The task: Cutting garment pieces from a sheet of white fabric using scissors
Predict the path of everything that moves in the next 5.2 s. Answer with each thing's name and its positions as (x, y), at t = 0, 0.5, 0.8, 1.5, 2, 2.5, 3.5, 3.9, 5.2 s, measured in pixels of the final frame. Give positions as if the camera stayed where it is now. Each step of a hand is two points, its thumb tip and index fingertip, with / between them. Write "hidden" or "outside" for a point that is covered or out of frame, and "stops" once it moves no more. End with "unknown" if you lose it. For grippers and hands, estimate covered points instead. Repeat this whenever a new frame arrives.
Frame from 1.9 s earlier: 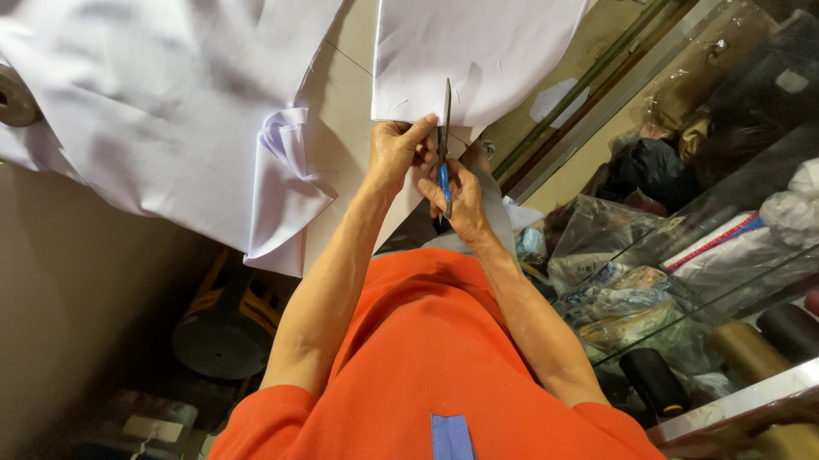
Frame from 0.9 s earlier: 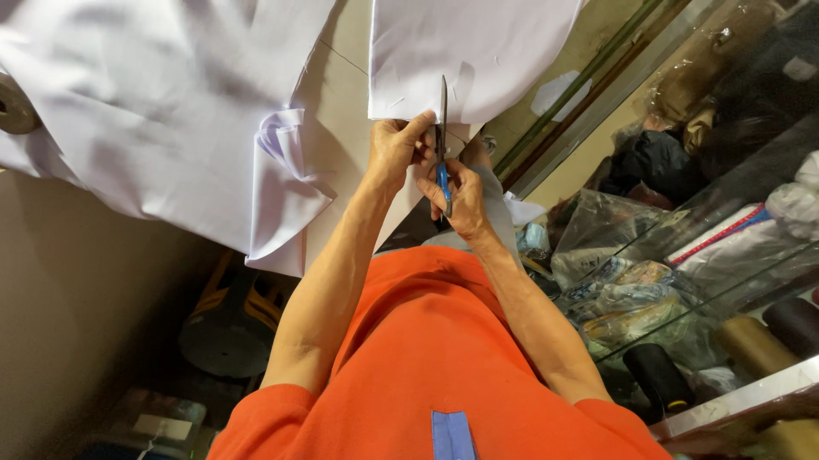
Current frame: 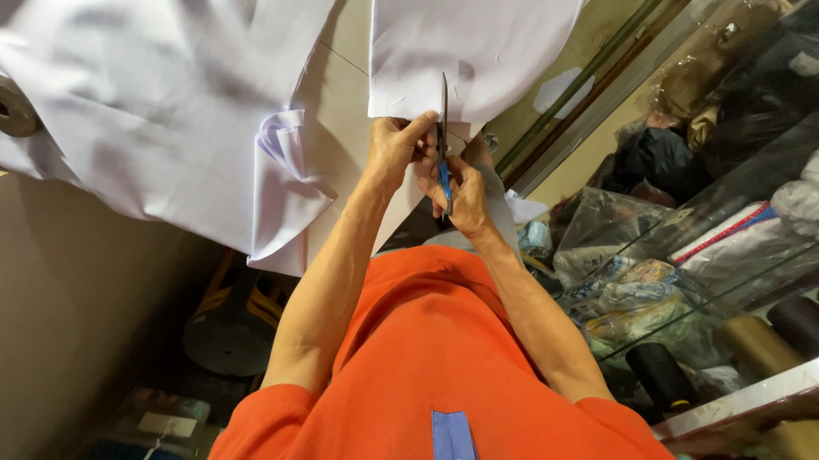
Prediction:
blue-handled scissors: (443, 147) (466, 166) (464, 154) (464, 152) (464, 152) (463, 152) (461, 152) (465, 163) outside
cut white fabric garment panel: (463, 43) (461, 45) (461, 46) (460, 48) (462, 46) (460, 47) (459, 45) (468, 8) outside
left hand: (436, 113)/(431, 138) (432, 110)/(426, 128) (433, 106)/(429, 123) (425, 107)/(427, 124) (459, 116)/(452, 141) (456, 118)/(448, 143) (456, 118)/(447, 138) (453, 121)/(445, 140) (367, 124)/(361, 138)
right hand: (416, 181)/(429, 177) (446, 195)/(446, 186) (443, 184)/(444, 177) (441, 182)/(445, 178) (439, 180)/(447, 180) (434, 177)/(445, 181) (432, 182)/(444, 178) (434, 190)/(447, 181) outside

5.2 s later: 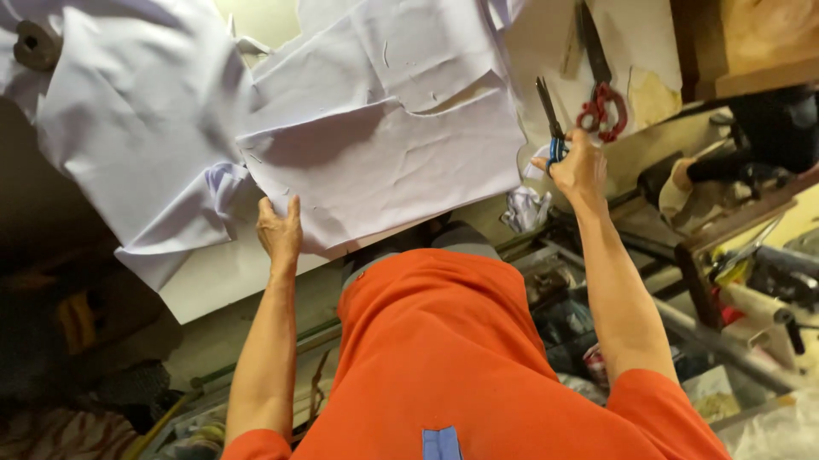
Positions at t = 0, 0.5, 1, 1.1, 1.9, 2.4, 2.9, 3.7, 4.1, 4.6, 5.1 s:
blue-handled scissors: (555, 130) (546, 112) (545, 119) stops
cut white fabric garment panel: (384, 169) (376, 179) (371, 182) (375, 182) (369, 182) (368, 183) (382, 186) (398, 195) stops
loose white fabric scrap: hidden hidden hidden hidden hidden outside outside outside outside outside (488, 119)
left hand: (287, 198)/(278, 204) (311, 212)/(298, 204) (472, 208)/(473, 202) (472, 202)/(471, 200) (468, 201)/(470, 195) (448, 203)/(442, 182) (356, 211)/(336, 193) (325, 193)/(315, 182) (319, 176)/(304, 167) outside (334, 203)/(338, 194)
right hand: (540, 159)/(566, 140) (535, 152)/(548, 144) (485, 195)/(490, 201) (480, 195)/(488, 199) (476, 187)/(486, 194) (475, 184)/(479, 189) (491, 140)/(502, 125) outside outside unknown

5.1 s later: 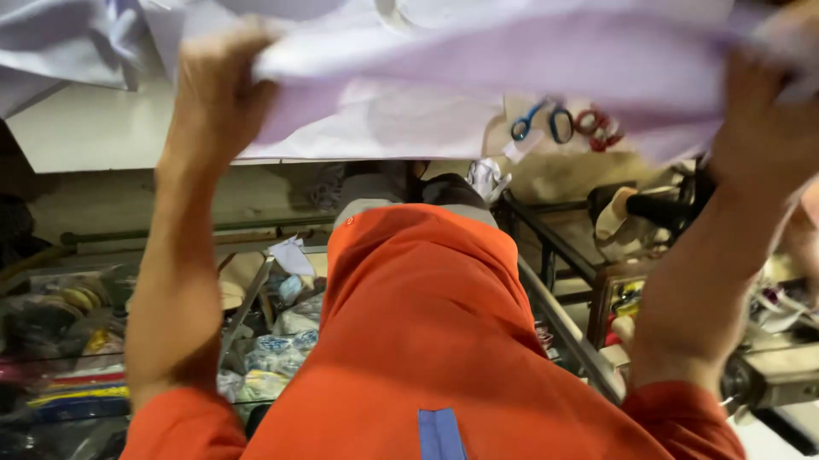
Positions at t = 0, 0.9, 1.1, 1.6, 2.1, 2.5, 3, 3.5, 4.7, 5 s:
cut white fabric garment panel: (384, 128) (331, 86) (335, 87) (340, 92) (349, 91) (346, 98) (346, 98) (346, 98) (335, 95) (339, 92)
loose white fabric scrap: (512, 64) (466, 215) (473, 220) (488, 182) (503, 182) (552, 213) (675, 196) (488, 47) outside outside
left hand: (278, 91)/(287, 80) (439, 147)/(439, 142) (437, 148)/(438, 143) (443, 149)/(442, 147) (450, 144)/(449, 141) (500, 193)/(513, 175) (456, 193)/(440, 198) (163, 30)/(178, 33) (211, 166)/(211, 159) (230, 129)/(196, 131)

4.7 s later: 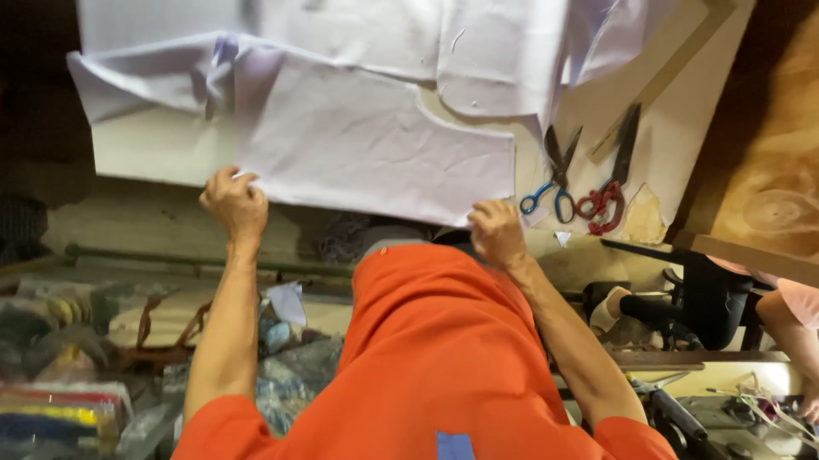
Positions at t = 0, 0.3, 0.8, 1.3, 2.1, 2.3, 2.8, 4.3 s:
cut white fabric garment panel: (371, 147) (374, 146) (423, 164) (438, 162) (448, 159) (452, 163) (480, 163) (445, 177)
left hand: (249, 187)/(251, 182) (273, 161)/(244, 158) (426, 182)/(416, 157) (391, 167)/(383, 152) (428, 176)/(416, 162) (443, 178)/(435, 161) (478, 182)/(474, 155) (428, 168)/(436, 169)
right hand: (471, 224)/(471, 218) (437, 236)/(443, 197) (476, 211)/(480, 190) (467, 211)/(470, 194) (465, 199)/(470, 190) (469, 198)/(471, 191) (489, 177)/(478, 168) (461, 198)/(454, 169)

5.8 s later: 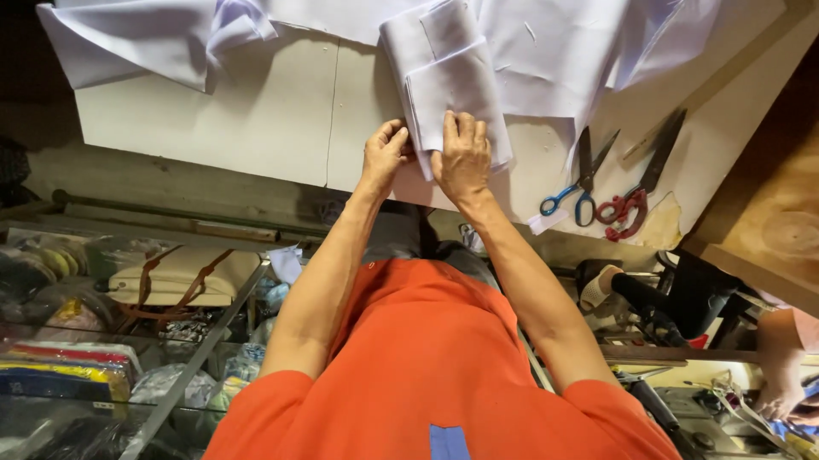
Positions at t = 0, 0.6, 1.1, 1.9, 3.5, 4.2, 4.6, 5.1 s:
cut white fabric garment panel: (448, 87) (483, 96) (490, 90) (479, 85) (496, 71) (506, 65) (510, 64) (491, 81)
left hand: (407, 128)/(411, 123) (396, 116)/(381, 89) (464, 127)/(448, 109) (342, 144)/(353, 141) (380, 54)/(378, 56) (386, 29)/(383, 34) (377, 7)/(383, 7) (325, 62)/(311, 75)
right hand: (439, 152)/(450, 116) (554, 126)/(562, 112) (551, 110)/(554, 127) (416, 166)/(418, 150) (482, 106)/(473, 116) (485, 103)/(479, 108) (491, 108)/(484, 117) (461, 126)/(463, 124)

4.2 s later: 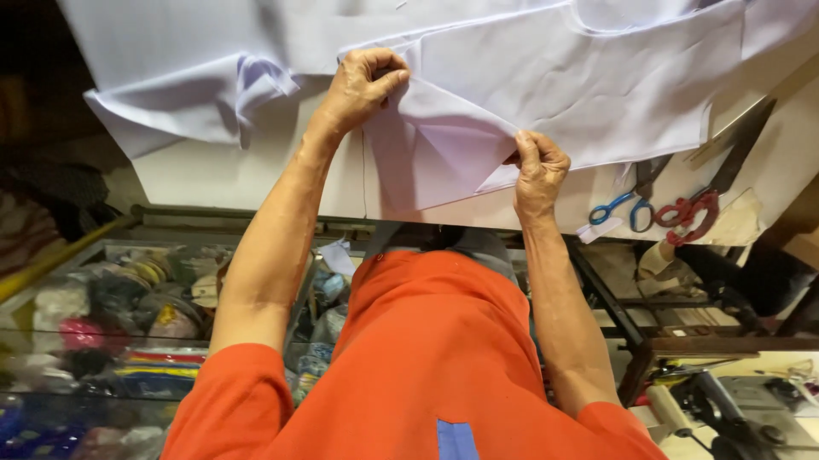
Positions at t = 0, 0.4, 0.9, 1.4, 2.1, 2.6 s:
cut white fabric garment panel: (544, 96) (547, 97) (527, 121) (514, 137) (509, 134) (493, 128)
left hand: (407, 74)/(405, 80) (396, 53)/(402, 55) (349, 118)/(337, 134) (397, 214)/(397, 214) (402, 214)/(395, 208) (392, 203)/(389, 195)
right hand: (521, 134)/(515, 138) (528, 145)/(521, 152) (496, 170)/(497, 169) (439, 192)/(438, 189) (407, 212)/(406, 214) (411, 206)/(406, 204)

